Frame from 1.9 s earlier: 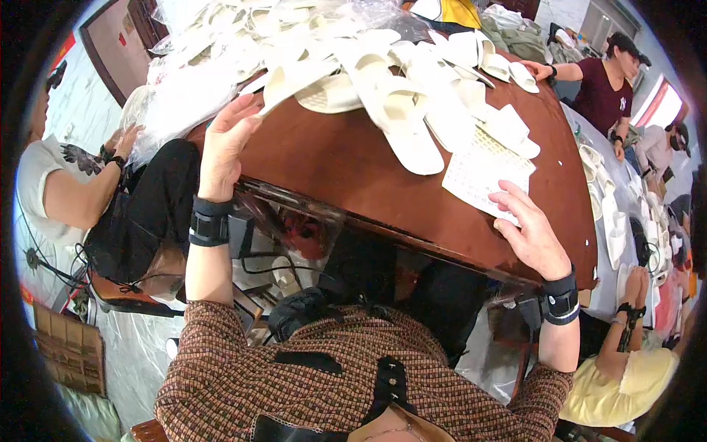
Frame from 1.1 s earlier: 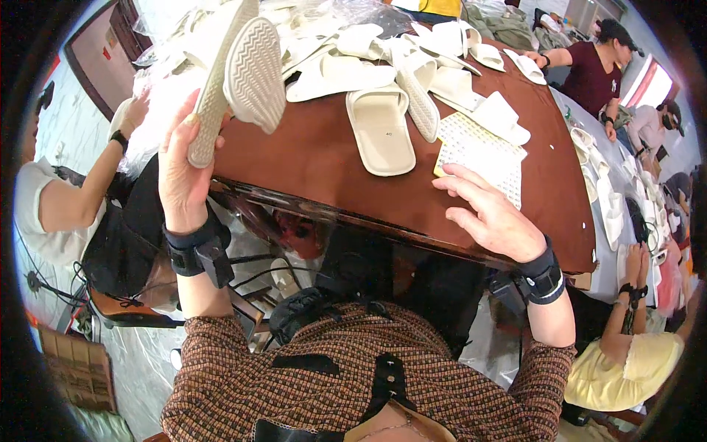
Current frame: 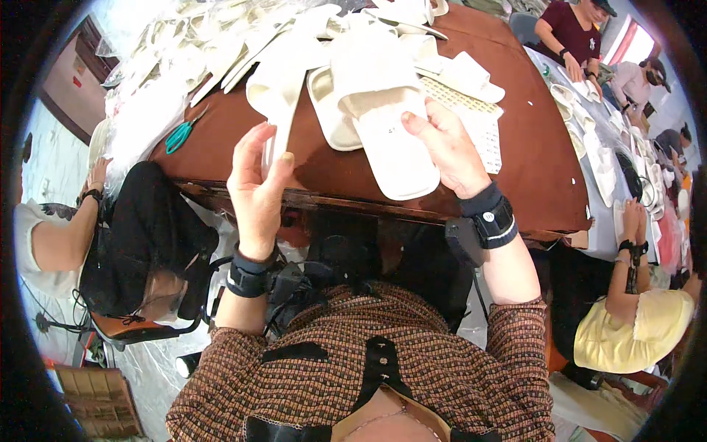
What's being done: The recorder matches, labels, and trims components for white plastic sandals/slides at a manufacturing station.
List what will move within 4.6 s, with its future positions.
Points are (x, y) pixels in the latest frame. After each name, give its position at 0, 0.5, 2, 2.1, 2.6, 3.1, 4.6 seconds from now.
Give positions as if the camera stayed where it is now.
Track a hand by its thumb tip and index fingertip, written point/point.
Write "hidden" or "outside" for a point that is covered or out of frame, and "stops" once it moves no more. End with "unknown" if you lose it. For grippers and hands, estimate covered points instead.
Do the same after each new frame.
white slide sandal, size 42: (282, 97) (302, 129) (297, 135) stops
white slide sandal with massage bumps: (387, 116) (373, 135) (358, 126) stops
left hand: (283, 156)/(269, 127) (319, 182)/(293, 155) (364, 189)/(367, 172) (364, 189)/(367, 172) (364, 188)/(368, 171) (358, 194)/(363, 173) unknown
right hand: (405, 116)/(397, 104) (393, 131)/(393, 105) (385, 146)/(372, 128) (385, 146)/(372, 128) (381, 144)/(369, 126) (375, 143)/(362, 129) (386, 143)/(375, 128)

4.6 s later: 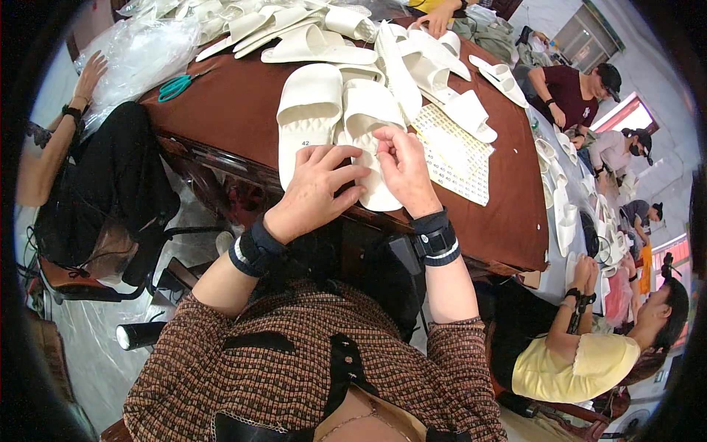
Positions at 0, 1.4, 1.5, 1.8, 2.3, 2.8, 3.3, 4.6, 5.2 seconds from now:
white slide sandal, size 42: (308, 122) (308, 122) (308, 122) (308, 122) (308, 122) (307, 129) (324, 130) hidden hidden
white slide sandal with massage bumps: (370, 130) (370, 130) (370, 130) (370, 130) (370, 130) (372, 124) (401, 112) hidden hidden
right hand: (384, 152)/(378, 135) (381, 155)/(382, 144) (381, 154)/(382, 143) (384, 155)/(384, 145) (390, 140)/(388, 121) (321, 142)/(324, 120) (356, 138)/(363, 137) (610, 273)/(635, 179) unknown

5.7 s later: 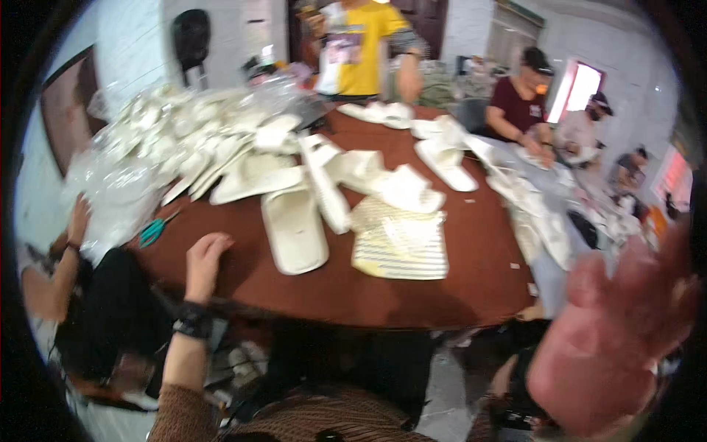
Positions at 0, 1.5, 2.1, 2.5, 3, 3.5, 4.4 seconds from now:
white slide sandal, size 40: (294, 228) (294, 227) (252, 280) (262, 286) stops
white slide sandal with textured insole: (324, 182) (318, 184) (306, 236) (308, 261) (322, 265) stops
left hand: (219, 240)/(225, 241) (276, 207)/(269, 208) (230, 248)/(232, 223) (241, 256)/(237, 235) (246, 251)/(243, 233) stops
right hand: (615, 323)/(615, 111) (337, 215)/(343, 194) (347, 279)/(334, 256) (326, 326)/(316, 305) (334, 269)/(324, 257) (334, 266)/(325, 253) (342, 275)/(333, 261)

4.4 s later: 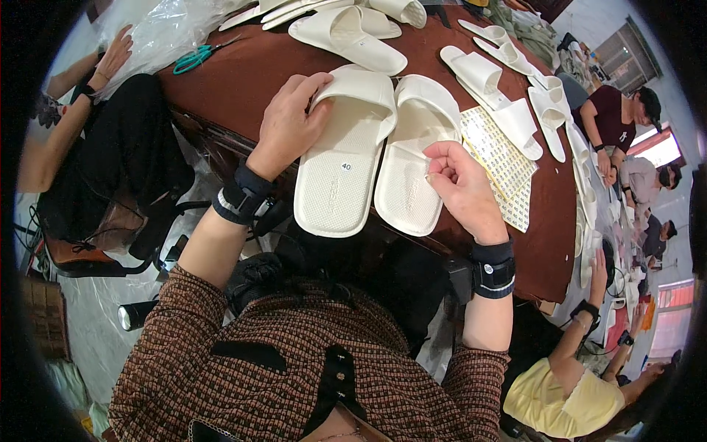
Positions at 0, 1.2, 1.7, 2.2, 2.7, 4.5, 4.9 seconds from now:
white slide sandal, size 40: (342, 152) (341, 151) (339, 151) (352, 150) (395, 179) hidden hidden
white slide sandal with textured insole: (418, 155) (416, 154) (412, 154) (420, 147) (449, 146) hidden hidden
bundle of clear plastic bags: (164, 31) (164, 31) (164, 31) (164, 31) (164, 31) (164, 31) (367, 132)
left hand: (324, 100)/(328, 76) (323, 99)/(326, 75) (322, 102)/(325, 76) (318, 95)/(324, 86) (311, 82)/(326, 87) (288, 83)/(298, 67) (271, 111)/(283, 101)
right hand: (431, 175)/(427, 155) (432, 166)/(430, 151) (419, 147)/(412, 126) (387, 128)/(391, 119) (440, 173)/(442, 174) (456, 187)/(455, 174) (528, 190)/(524, 183)

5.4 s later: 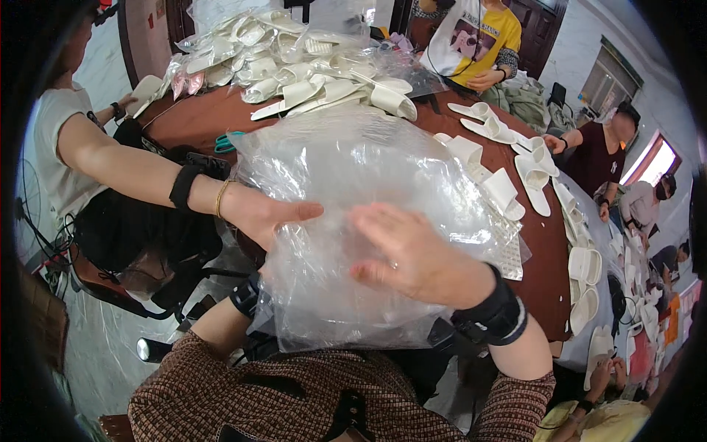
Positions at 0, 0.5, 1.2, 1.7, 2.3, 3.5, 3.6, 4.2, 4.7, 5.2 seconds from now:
bundle of clear plastic bags: (365, 227) (377, 210) (379, 207) (383, 198) (412, 173) (569, 242) (576, 247) (641, 279) (652, 300) (652, 300)
left hand: (320, 241)/(340, 242) (330, 238)/(359, 245) (330, 234)/(370, 244) (330, 212)/(375, 220) (391, 164)/(423, 163) (594, 235)/(600, 224) (593, 236)/(600, 224) (557, 265)/(561, 254) (488, 226)/(499, 216) (394, 176)/(408, 165)
right hand: (364, 260)/(362, 196) (369, 270)/(379, 200) (414, 225)/(441, 139) (406, 219)/(404, 163) (424, 190)/(444, 129) (626, 258)/(631, 245) (629, 262)/(634, 249) (638, 336)/(642, 329) (641, 366)/(645, 362) (619, 310)/(626, 302)

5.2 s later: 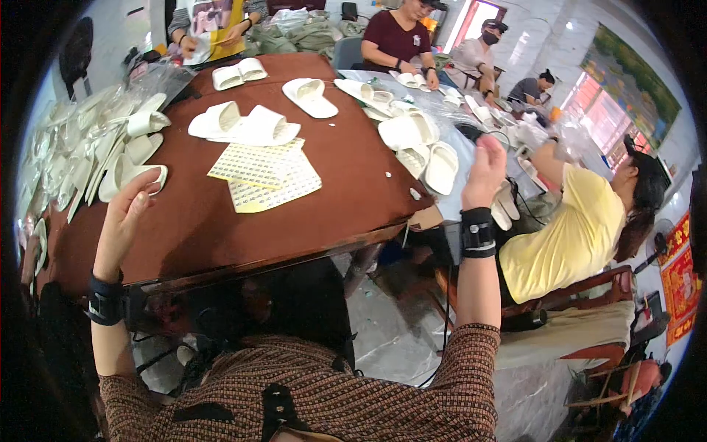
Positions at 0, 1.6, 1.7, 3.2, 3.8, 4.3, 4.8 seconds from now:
white slide sandal, size 41: (127, 177) (134, 135) (134, 136) (150, 243) (159, 236) (148, 243) (148, 243)
white slide sandal, size 39: (144, 148) (156, 176) (148, 182) (191, 189) (196, 196) (191, 211) (188, 215)
left hand: (145, 192)/(157, 172) (103, 128)/(101, 117) (102, 125)/(101, 112) (133, 241)/(121, 220) (147, 229)/(135, 208) (117, 220)/(104, 215) (117, 215)/(110, 209)
right hand: (481, 149)/(485, 137) (261, 202)/(256, 200) (260, 203)/(255, 200) (227, 212)/(223, 171) (216, 229)/(218, 186) (221, 257)/(212, 222) (222, 259)/(212, 232)

